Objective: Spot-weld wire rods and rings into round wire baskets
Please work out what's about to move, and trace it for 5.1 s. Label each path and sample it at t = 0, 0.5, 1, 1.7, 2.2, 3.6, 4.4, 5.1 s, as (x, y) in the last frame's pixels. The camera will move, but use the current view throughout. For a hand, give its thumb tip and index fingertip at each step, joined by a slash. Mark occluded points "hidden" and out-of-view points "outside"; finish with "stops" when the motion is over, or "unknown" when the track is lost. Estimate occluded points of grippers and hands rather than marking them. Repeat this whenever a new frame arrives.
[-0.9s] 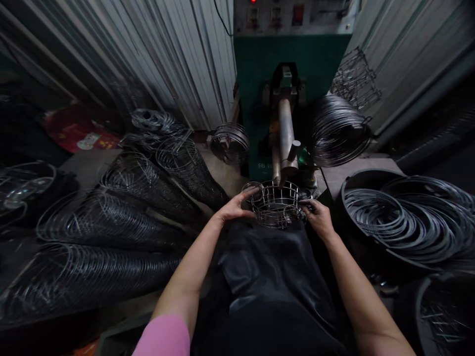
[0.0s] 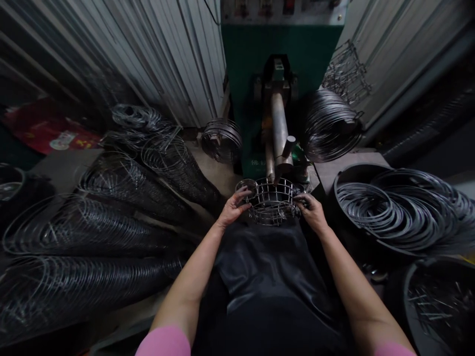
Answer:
left hand: (251, 205)/(250, 193) (249, 217)/(243, 189) (252, 216)/(241, 191) (263, 211)/(259, 192) (261, 210)/(255, 200) (260, 194)/(257, 184) (259, 201)/(249, 174) (258, 219)/(247, 199)
right hand: (295, 201)/(294, 200) (294, 205)/(293, 203) (294, 206)/(294, 204) (295, 211)/(295, 205) (294, 210)/(289, 207) (291, 194)/(289, 194) (313, 221)/(308, 218) (312, 234)/(309, 230)

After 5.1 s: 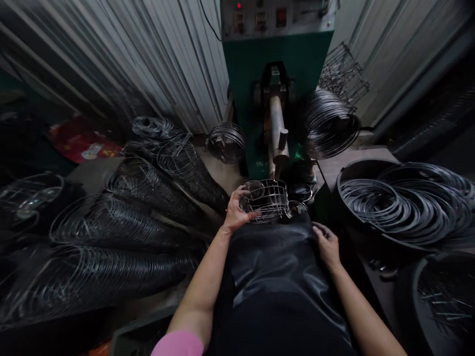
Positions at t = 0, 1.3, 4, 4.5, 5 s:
left hand: (259, 212)/(249, 194) (270, 212)/(267, 190) unknown
right hand: (313, 228)/(311, 224) (279, 208)/(271, 206) (304, 237)/(297, 233) (280, 210)/(275, 205) (278, 209)/(270, 205)

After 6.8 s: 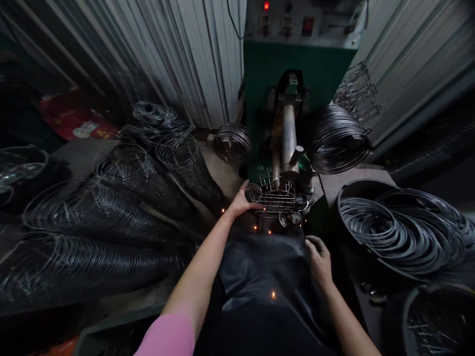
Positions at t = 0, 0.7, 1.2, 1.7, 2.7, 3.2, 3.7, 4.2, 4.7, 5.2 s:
round wire basket with side rings: (276, 198) (275, 216) (276, 219) (275, 214) (272, 204) (280, 200) (279, 198) (272, 214) (276, 220) (275, 218)
left hand: (262, 203)/(250, 179) (272, 230)/(273, 197) (273, 231)/(275, 198) (270, 223)/(274, 192) (274, 202)/(272, 175) (276, 196)/(273, 170) (263, 206)/(253, 183) (264, 228)/(259, 195) (274, 234)/(273, 200) (271, 230)/(272, 197)
right hand: (305, 241)/(304, 239) (284, 224)/(283, 222) (281, 233)/(275, 226) (279, 224)/(271, 221) (282, 203)/(279, 197) (297, 227)/(296, 224) (305, 233)/(302, 228) (295, 246)/(290, 236) (285, 228)/(279, 226) (280, 229)/(273, 224)

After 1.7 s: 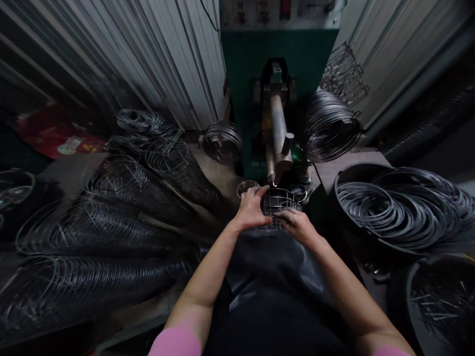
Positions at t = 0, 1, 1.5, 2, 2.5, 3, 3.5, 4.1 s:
round wire basket with side rings: (273, 209) (270, 199) (277, 194) (276, 192) (271, 209) (275, 214) (274, 213) (272, 201)
left hand: (270, 219)/(270, 187) (272, 197)/(266, 170) (273, 190)/(267, 165) (261, 202)/(248, 180) (264, 224)/(255, 192) (275, 229)/(270, 195) (272, 225)/(268, 192) (270, 209)/(265, 179)
right hand: (279, 218)/(270, 216) (279, 197)/(276, 191) (297, 219)/(296, 216) (306, 223)/(302, 219) (297, 237)/(291, 228) (285, 221)/(279, 220) (280, 223)/(273, 219) (276, 205)/(271, 204)

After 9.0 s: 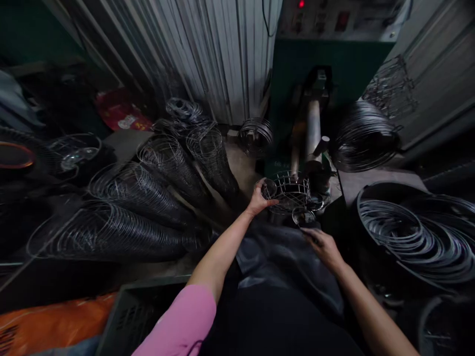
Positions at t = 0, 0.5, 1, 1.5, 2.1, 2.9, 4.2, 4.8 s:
round wire basket with side rings: hidden (293, 209) (293, 206) (293, 198) (292, 196) (293, 197) (293, 193) (288, 201)
right hand: (306, 237)/(300, 232) (299, 216)/(294, 213) (295, 216)/(288, 212) (298, 201)/(293, 200) (304, 193)/(299, 190) (307, 194)/(305, 195) (308, 169)/(305, 173) (302, 184)/(304, 185)

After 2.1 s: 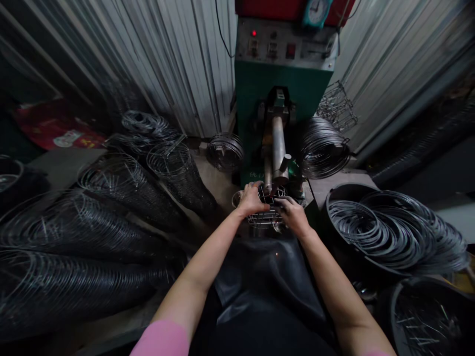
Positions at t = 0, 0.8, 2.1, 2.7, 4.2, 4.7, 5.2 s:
round wire basket with side rings: (267, 209) (268, 210) (268, 205) (263, 215) hidden hidden (252, 230)
wire ring piece with rods: hidden hidden hidden hidden (163, 262) (160, 255) (199, 244)
left hand: (269, 207)/(263, 183) (268, 209)/(262, 183) (255, 180)/(255, 178) (246, 227)/(247, 225) (180, 264)/(178, 263) (153, 259)/(154, 258) (199, 256)/(197, 245)
right hand: (277, 205)/(273, 202) (280, 205)/(279, 206) (279, 180)/(277, 184) (274, 196)/(277, 197) unknown

